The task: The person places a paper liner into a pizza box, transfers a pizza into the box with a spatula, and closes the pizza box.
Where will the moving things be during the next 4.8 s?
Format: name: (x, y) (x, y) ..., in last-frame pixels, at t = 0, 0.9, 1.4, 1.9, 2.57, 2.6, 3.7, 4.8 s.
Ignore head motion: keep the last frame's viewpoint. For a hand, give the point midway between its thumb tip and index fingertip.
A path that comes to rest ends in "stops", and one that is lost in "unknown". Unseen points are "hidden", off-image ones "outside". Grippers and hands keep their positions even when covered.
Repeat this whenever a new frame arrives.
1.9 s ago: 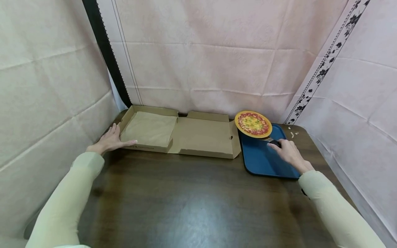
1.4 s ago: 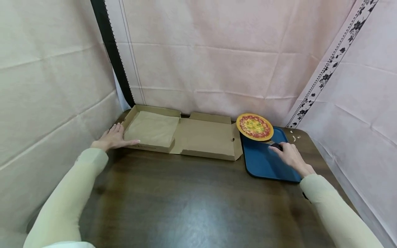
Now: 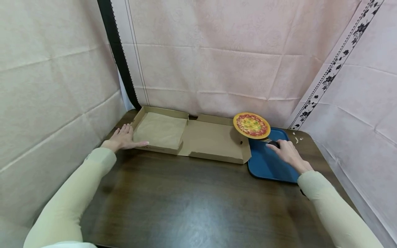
toy pizza: (252, 125) (238, 123) (230, 120) (223, 116) (214, 114) (213, 114) (198, 114) (182, 114)
metal spatula with black handle: (270, 142) (256, 138) (248, 134) (242, 130) (233, 128) (233, 128) (218, 126) (201, 125)
right hand: (272, 148) (258, 144) (250, 141) (243, 137) (235, 134) (235, 134) (219, 132) (203, 131)

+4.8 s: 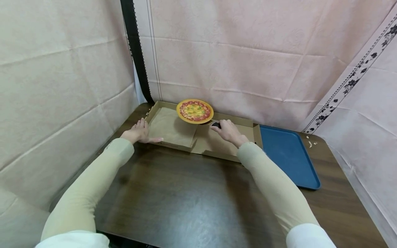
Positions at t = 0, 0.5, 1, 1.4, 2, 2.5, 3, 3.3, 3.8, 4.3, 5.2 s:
toy pizza: (195, 111) (186, 113) (178, 115) (174, 118) (173, 122) (173, 123) (172, 123) (172, 123) (172, 123) stops
metal spatula with black handle: (213, 123) (205, 125) (197, 127) (193, 129) (191, 130) (191, 129) (192, 126) (193, 126) (194, 127) (195, 128) (201, 129)
right hand: (214, 129) (205, 131) (197, 132) (193, 134) (191, 136) (191, 135) (191, 133) (194, 131) (197, 131) (200, 130) (207, 131)

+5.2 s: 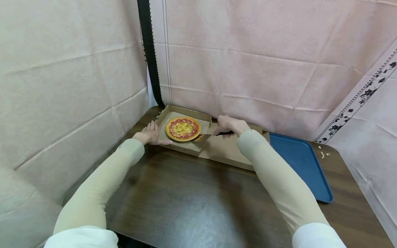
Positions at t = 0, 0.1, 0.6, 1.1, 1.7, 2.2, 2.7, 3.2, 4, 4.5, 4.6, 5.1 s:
metal spatula with black handle: (209, 134) (210, 134) (219, 138) (227, 135) (243, 134) (265, 138) (283, 145) (294, 152) (308, 164) (310, 166) stops
right hand: (216, 136) (217, 136) (225, 140) (232, 142) (246, 140) (268, 145) (286, 152) (298, 161) (314, 172) (317, 173) (317, 174) (316, 177)

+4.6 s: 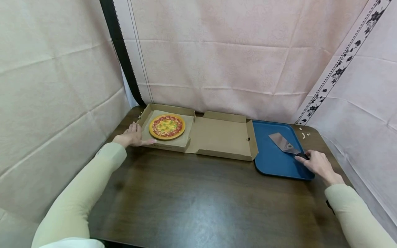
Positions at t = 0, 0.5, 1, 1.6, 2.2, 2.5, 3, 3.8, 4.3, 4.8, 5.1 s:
metal spatula with black handle: (292, 149) (291, 150) (288, 151) (275, 143) stops
cardboard pizza box: (192, 134) (192, 134) (192, 134) (192, 134) (191, 133) (192, 132) (193, 130) (190, 125) (194, 126) (199, 128) (204, 128)
right hand: (299, 156) (299, 159) (297, 156) (257, 142) (252, 144) (253, 139) (252, 120) (230, 93) (225, 88) stops

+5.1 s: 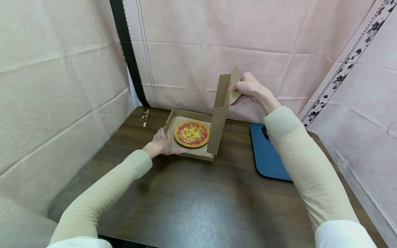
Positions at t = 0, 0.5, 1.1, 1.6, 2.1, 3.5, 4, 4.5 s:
cardboard pizza box: (207, 130) (212, 132) (215, 132) (216, 133) (216, 132) (219, 132) stops
left hand: (175, 140) (183, 143) (185, 134) (176, 133) (175, 132) (186, 147) (189, 137) (182, 133)
right hand: (230, 89) (234, 90) (244, 92) (246, 92) (248, 90) (249, 78) stops

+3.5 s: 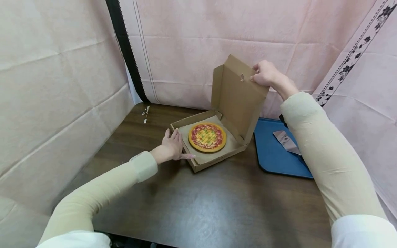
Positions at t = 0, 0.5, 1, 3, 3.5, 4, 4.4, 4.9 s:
left hand: (187, 144) (189, 134) (183, 130) (189, 76) (197, 71) (196, 71) (195, 74) (199, 80)
right hand: (251, 72) (250, 73) (251, 72) (238, 77) unknown

